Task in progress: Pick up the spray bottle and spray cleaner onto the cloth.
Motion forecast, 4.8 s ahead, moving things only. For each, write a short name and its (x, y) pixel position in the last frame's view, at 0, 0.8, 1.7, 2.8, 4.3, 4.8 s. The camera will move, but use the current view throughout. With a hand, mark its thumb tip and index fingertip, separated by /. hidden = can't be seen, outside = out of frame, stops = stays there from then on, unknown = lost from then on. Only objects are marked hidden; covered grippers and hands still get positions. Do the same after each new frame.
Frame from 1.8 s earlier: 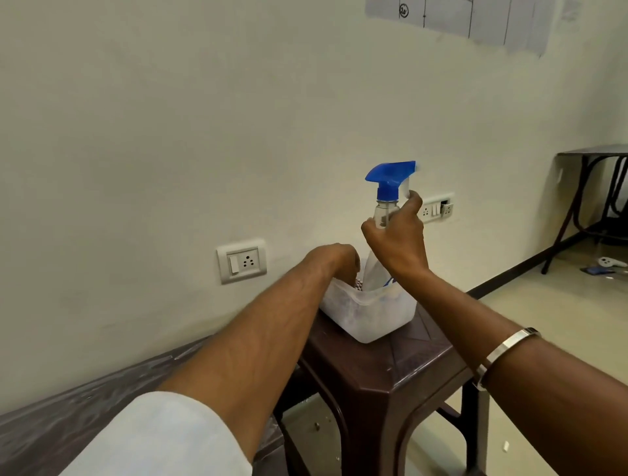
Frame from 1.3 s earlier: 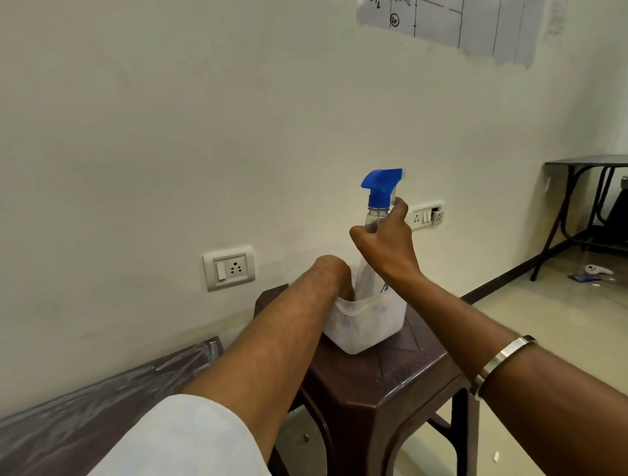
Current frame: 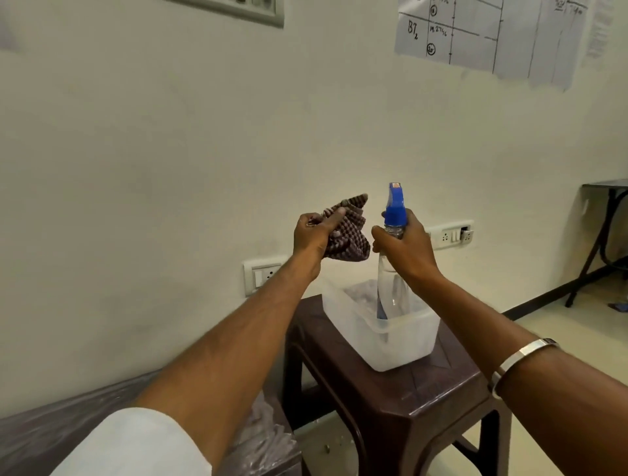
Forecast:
clear spray bottle with blue trigger head: (394, 267) (304, 217) (187, 321) (137, 365) (156, 393) (171, 394)
maroon and white checkered cloth: (345, 230) (220, 220) (71, 273) (51, 286) (58, 269) (58, 264)
left hand: (343, 213)/(327, 219) (213, 216)/(217, 206) (85, 261)/(98, 248) (48, 265)/(71, 261) (46, 250)/(74, 249) (39, 245)/(73, 246)
right hand: (372, 228)/(382, 216) (267, 154)/(271, 138) (126, 258)/(124, 241) (59, 296)/(78, 298) (77, 334)/(93, 334) (100, 334)/(106, 333)

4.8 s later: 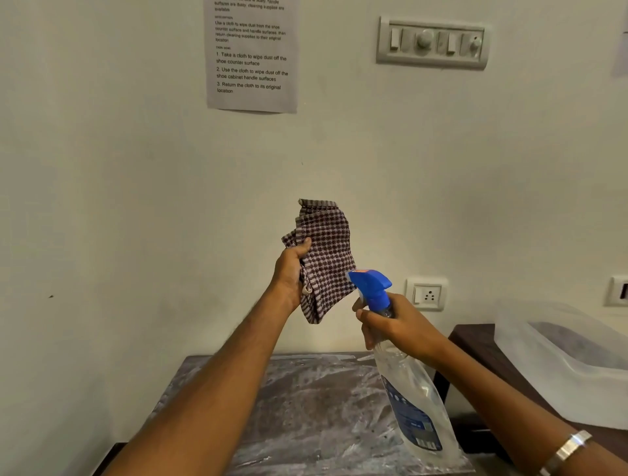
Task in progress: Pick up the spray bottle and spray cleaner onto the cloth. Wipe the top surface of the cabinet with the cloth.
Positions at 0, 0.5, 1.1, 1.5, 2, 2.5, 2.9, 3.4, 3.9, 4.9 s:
clear spray bottle with blue trigger head: (402, 371) (416, 365) (431, 347) (449, 331) (504, 305) (623, 251) outside (609, 319) (608, 316) (592, 310)
maroon and white checkered cloth: (324, 258) (331, 262) (360, 276) (375, 278) (421, 268) (518, 251) (548, 253) (530, 264) (510, 276) (360, 337)
left hand: (312, 243)/(323, 246) (318, 248)/(328, 248) (352, 259)/(364, 262) (365, 262)/(376, 263) (411, 250)/(420, 252) (507, 233)/(515, 234) (537, 238)/(540, 237) (520, 249)/(519, 246) (497, 253)/(496, 254) (361, 338)/(350, 288)
right hand: (357, 312)/(357, 313) (371, 303)/(371, 303) (383, 283)/(385, 283) (403, 266)/(405, 271) (463, 233)/(460, 235) (589, 176)/(587, 183) (617, 202)/(619, 199) (582, 262)/(590, 256) (573, 278)/(625, 266) (368, 317)/(377, 308)

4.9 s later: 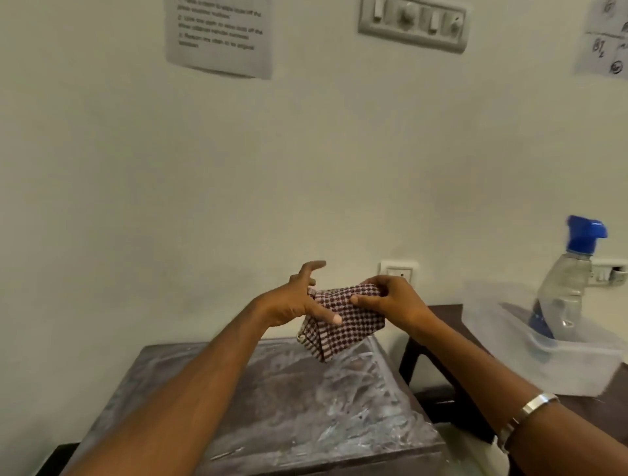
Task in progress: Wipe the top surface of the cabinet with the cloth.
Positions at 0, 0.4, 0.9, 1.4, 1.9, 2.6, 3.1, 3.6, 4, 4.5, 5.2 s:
maroon and white checkered cloth: (341, 319) (334, 338) (360, 330) (381, 319) (358, 337) (357, 334) (357, 334) (356, 342) (363, 348) (366, 356) (374, 364)
left hand: (342, 319)/(329, 269) (329, 335)/(327, 323) (354, 329)/(348, 312) (326, 343)/(324, 336) (327, 341)/(323, 332) (326, 347)/(319, 331) (328, 349)/(320, 332) (325, 352)/(318, 334) (328, 358)/(319, 339) (331, 364)/(321, 344) (333, 370)/(324, 349)
right hand: (349, 298)/(357, 289) (335, 316)/(338, 319) (357, 329)/(349, 323) (374, 327)/(382, 312) (351, 348)/(358, 328) (349, 336)/(354, 325) (348, 336)/(353, 325) (349, 345)/(352, 331) (356, 352)/(359, 338) (360, 363)/(360, 346) (368, 371)/(368, 353)

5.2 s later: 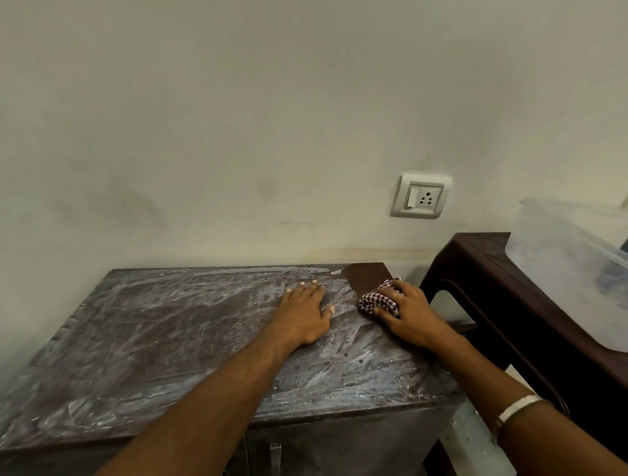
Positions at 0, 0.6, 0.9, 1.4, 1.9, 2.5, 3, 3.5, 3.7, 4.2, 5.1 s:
maroon and white checkered cloth: (383, 300) (389, 313) (397, 320) (394, 324) (399, 330) (398, 338) (406, 350) (415, 363) (411, 354) (420, 359) (423, 380)
left hand: (332, 305)/(323, 281) (336, 314)/(326, 288) (336, 319)/(326, 293) (338, 323)/(328, 296) (340, 326)/(329, 298) (339, 332)/(328, 302) (339, 336)/(328, 307) (339, 335)/(329, 306) (341, 335)/(331, 306) (340, 335)/(331, 307) (337, 339)/(327, 310)
right hand: (375, 308)/(377, 287) (379, 324)/(381, 300) (389, 334)/(388, 308) (385, 337)/(384, 310) (381, 347)/(379, 317) (386, 355)/(384, 323) (389, 373)/(381, 336) (405, 387)/(393, 348) (400, 375)/(395, 338) (410, 377)/(402, 341) (415, 406)/(401, 364)

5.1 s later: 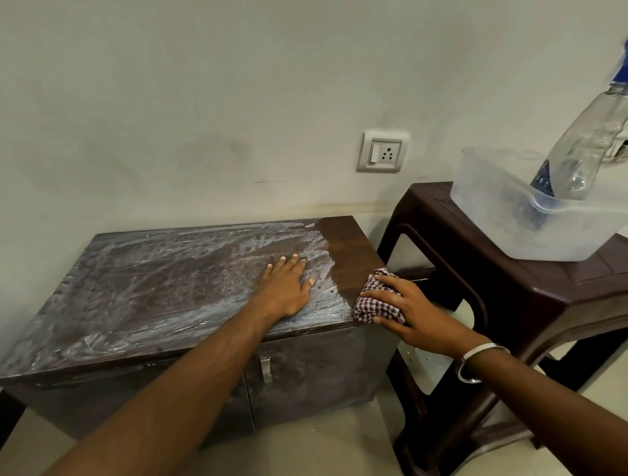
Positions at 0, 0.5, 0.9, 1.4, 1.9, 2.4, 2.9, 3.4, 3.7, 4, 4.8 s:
maroon and white checkered cloth: (381, 298) (372, 300) (358, 302) (343, 304) (344, 303) (341, 293) (337, 288) (338, 280) (345, 277) (336, 281) (333, 265)
left hand: (312, 276)/(303, 255) (307, 281)/(298, 257) (305, 283)/(297, 259) (298, 284)/(291, 261) (296, 282)/(290, 260) (295, 280)/(288, 258) (292, 278)/(285, 256) (292, 276)/(285, 255) (290, 276)/(284, 255) (288, 275)/(283, 254) (284, 272)/(279, 251)
right hand: (374, 316)/(364, 290) (357, 321)/(348, 293) (343, 324)/(334, 297) (327, 326)/(320, 298) (328, 325)/(320, 297) (329, 307)/(325, 275) (312, 300)/(309, 268) (312, 291)/(309, 263) (322, 286)/(319, 259) (312, 292)/(308, 265) (307, 274)/(306, 251)

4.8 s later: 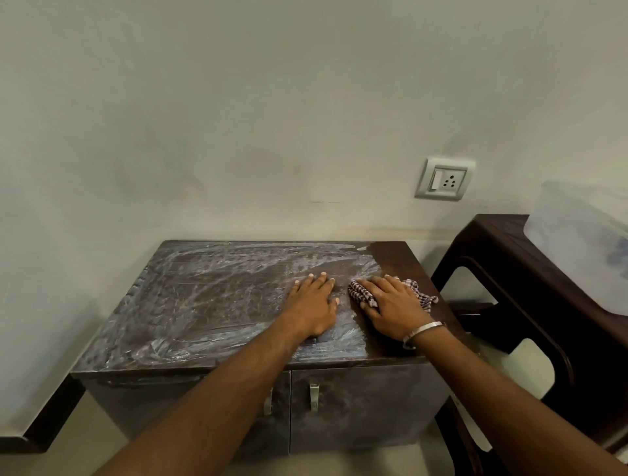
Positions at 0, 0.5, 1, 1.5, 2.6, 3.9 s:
maroon and white checkered cloth: (388, 293) (389, 291) (387, 286) (384, 284) (376, 283) (378, 273)
left hand: (337, 296)/(332, 273) (335, 293)/(330, 271) (336, 292)/(331, 270) (338, 290)/(333, 269) (337, 287)/(332, 267) (335, 281)/(331, 262)
right hand: (361, 301)/(360, 276) (363, 297)/(363, 272) (361, 292)/(359, 269) (358, 289)/(357, 267) (353, 289)/(349, 267) (353, 277)/(350, 256)

